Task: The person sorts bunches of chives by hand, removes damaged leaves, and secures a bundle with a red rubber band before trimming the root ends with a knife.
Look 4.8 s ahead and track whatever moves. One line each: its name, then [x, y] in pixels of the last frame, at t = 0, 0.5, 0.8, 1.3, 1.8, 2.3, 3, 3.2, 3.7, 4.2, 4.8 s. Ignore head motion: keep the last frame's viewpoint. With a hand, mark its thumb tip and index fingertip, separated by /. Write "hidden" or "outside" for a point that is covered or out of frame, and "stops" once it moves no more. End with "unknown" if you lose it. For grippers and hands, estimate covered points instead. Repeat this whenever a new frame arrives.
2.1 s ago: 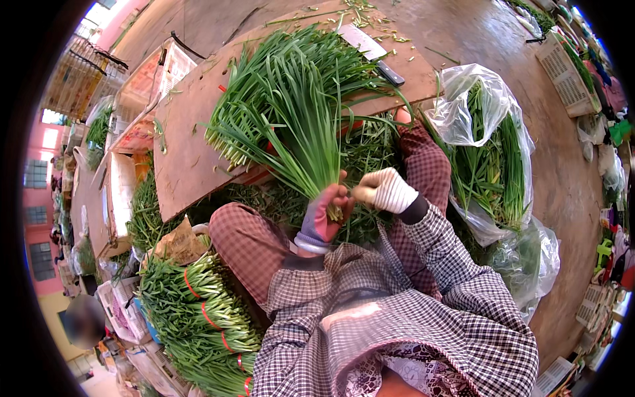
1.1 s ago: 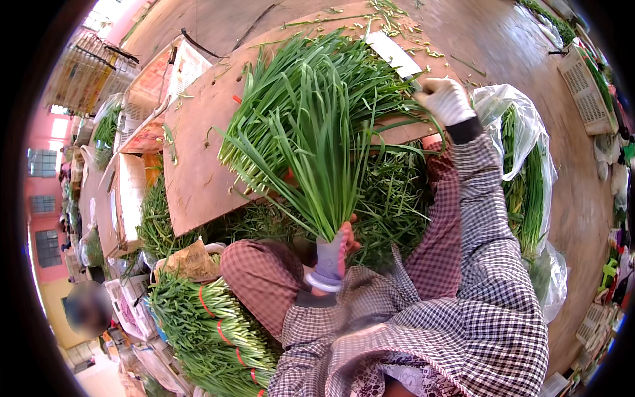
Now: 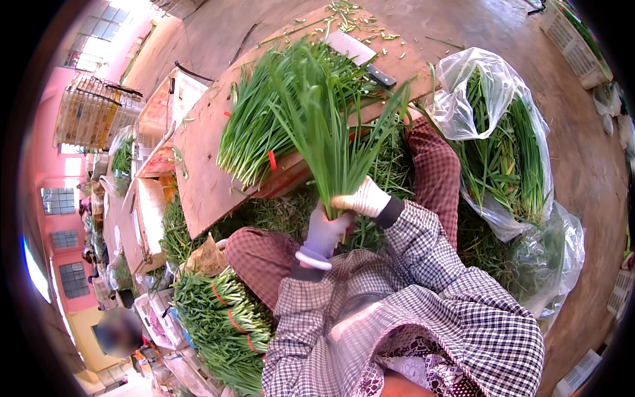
handful of green chives: [327, 144] [348, 147] [341, 160] [281, 70] [273, 103] hidden hidden hidden hidden hidden hidden
left hand: [351, 213]/[340, 197] [322, 216]/[305, 187] [314, 225]/[297, 191] [263, 146]/[251, 120] [249, 158]/[240, 151] [195, 179]/[203, 175] [247, 132]/[213, 114] [269, 151]/[230, 115] [275, 152]/[238, 117] [276, 152]/[240, 116] [229, 154]/[218, 143]
right hand: [332, 204]/[330, 188] [331, 191]/[332, 179] [345, 142]/[348, 140] [420, 140]/[423, 142] [369, 171]/[371, 166] [366, 187]/[366, 182] [316, 134]/[325, 131] [311, 83]/[331, 87] [366, 63]/[374, 64] [364, 70]/[372, 71] [379, 120]/[387, 116]

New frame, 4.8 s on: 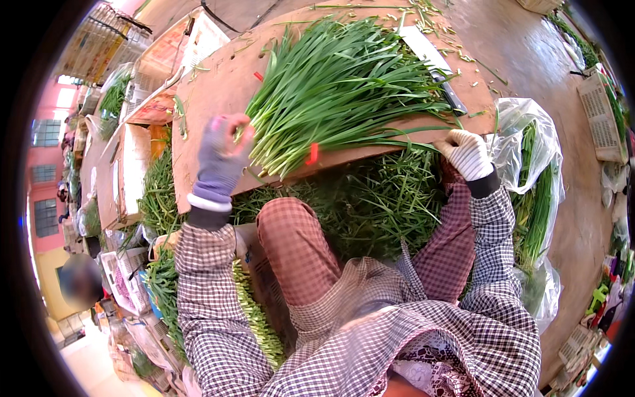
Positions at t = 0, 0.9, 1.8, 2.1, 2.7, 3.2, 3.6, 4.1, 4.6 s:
large bundle of cleaned chives: [335, 91] [335, 91] [335, 91] [339, 75] [344, 87] [353, 91] [353, 98] [371, 120] [363, 125]
red tie band: [314, 153] [314, 153] [315, 157] [299, 123] [293, 118] [288, 135] [290, 139] [288, 116] [286, 118]
left hand: [259, 129]/[247, 112] [213, 135]/[222, 131] [280, 154]/[283, 100] [315, 146]/[291, 84] [304, 127]/[261, 77] [305, 151]/[275, 95] [309, 163]/[280, 113] [328, 174]/[300, 121] [330, 174]/[299, 123]
right hand: [438, 143]/[445, 141] [353, 181]/[354, 172] [323, 169]/[324, 162] [297, 125]/[298, 117] [286, 88]/[288, 87] [294, 107]/[300, 107] [303, 122]/[307, 123] [300, 111]/[305, 112] [289, 121]/[288, 111]

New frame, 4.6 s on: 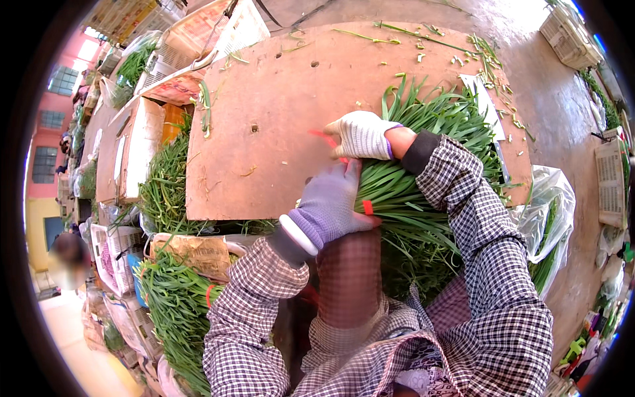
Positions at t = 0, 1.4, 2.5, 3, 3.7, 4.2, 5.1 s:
large bundle of cleaned chives: [407, 169] [422, 167] [431, 156] [433, 150] [430, 151] [406, 145] [411, 145]
red tie band: [335, 147] [370, 197] [377, 177] [368, 190] [385, 198] [375, 185] [451, 162]
left hand: [374, 223]/[351, 158] [371, 208]/[361, 150] [376, 216]/[372, 170] [382, 204]/[368, 174] [354, 185]/[333, 142] [265, 182]/[275, 163] [282, 202]/[305, 174]
right hand: [338, 151]/[337, 138] [387, 181]/[397, 174] [383, 199]/[383, 193] [370, 169]/[369, 155] [374, 164]/[374, 159] [375, 166]/[371, 149] [397, 184]/[394, 160]

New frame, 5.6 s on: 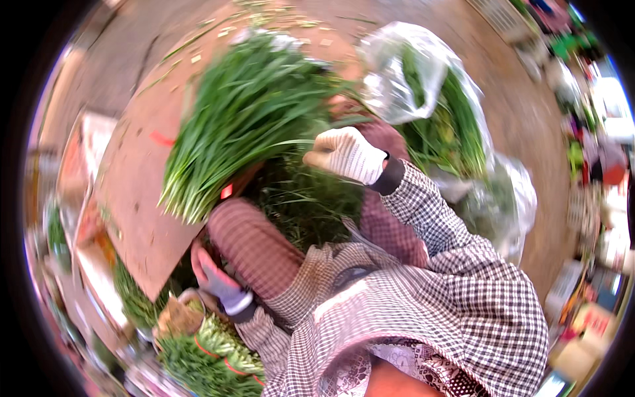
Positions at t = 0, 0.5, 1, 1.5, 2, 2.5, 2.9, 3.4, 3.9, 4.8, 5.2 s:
small handful of unsorted chives: hidden hidden [416, 155] [413, 170] [404, 167] [400, 166] [396, 164] [411, 163] [423, 160] [418, 166] [417, 163]
left hand: [202, 254]/[201, 240] [239, 286]/[240, 280] [226, 274]/[210, 266] [430, 193]/[431, 178] [429, 190]/[426, 193] [420, 188]/[423, 186] [421, 186]/[419, 185] [422, 186]/[425, 189] [429, 192]/[430, 188] [428, 198]/[425, 192] [424, 191]/[425, 191]
right hand: [311, 163]/[319, 158] [435, 185]/[439, 179] [432, 179]/[435, 176] [432, 196]/[436, 193] [422, 197]/[424, 192] [441, 205]/[438, 201] [429, 192]/[430, 192] [476, 165]/[479, 163] [470, 171]/[471, 173] [432, 201]/[435, 197] [428, 214]/[431, 212]

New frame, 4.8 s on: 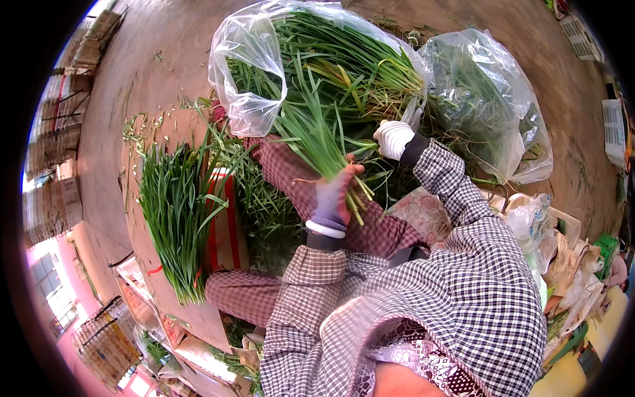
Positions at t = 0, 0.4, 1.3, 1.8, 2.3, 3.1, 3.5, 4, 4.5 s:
small handful of unsorted chives: [317, 144] [315, 140] [299, 158] [340, 165] [233, 177] [137, 176] [72, 159] [94, 160] [149, 213]
left hand: [350, 166]/[350, 157] [348, 157]/[355, 153] [328, 172]/[340, 169] [353, 204]/[369, 198] [291, 211]/[296, 203] [147, 173]/[168, 136] [81, 134]/[78, 127] [75, 146]/[80, 136] [130, 255]/[135, 230]
right hand: [381, 148]/[383, 141] [363, 181]/[370, 173] [488, 102]/[481, 96] [495, 143]/[499, 132] [337, 207]/[326, 170] [234, 216]/[216, 196] [133, 173]/[127, 142] [136, 135]/[133, 101] [159, 205]/[154, 189]

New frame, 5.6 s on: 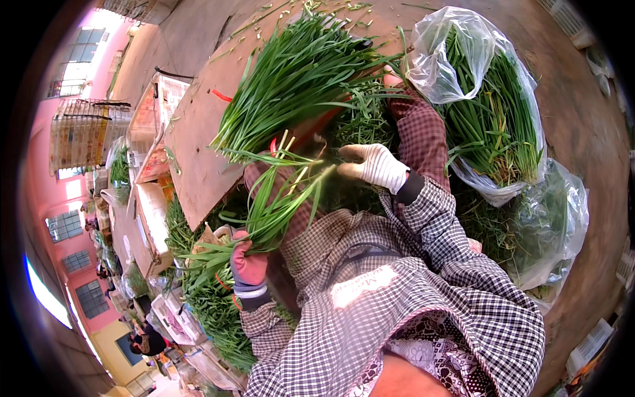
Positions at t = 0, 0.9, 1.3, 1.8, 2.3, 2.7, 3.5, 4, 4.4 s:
small handful of unsorted chives: [270, 210] [275, 222] [276, 223] [277, 223] [275, 219] [273, 218] [277, 220] [276, 221] [261, 223]
left hand: [248, 245]/[243, 233] [251, 248]/[244, 239] [248, 247]/[240, 235] [254, 244]/[250, 234] [253, 243]/[250, 230] [253, 242]/[251, 230] [254, 244]/[250, 231] [250, 241]/[246, 228] [232, 228]/[240, 209]
right hand: [342, 170]/[342, 150] [351, 181]/[350, 162] [317, 195]/[315, 192] [373, 159]/[374, 159] [313, 187]/[310, 182] [366, 164]/[368, 141] [382, 161]/[389, 152] [328, 155]/[337, 146] [282, 219]/[272, 216]

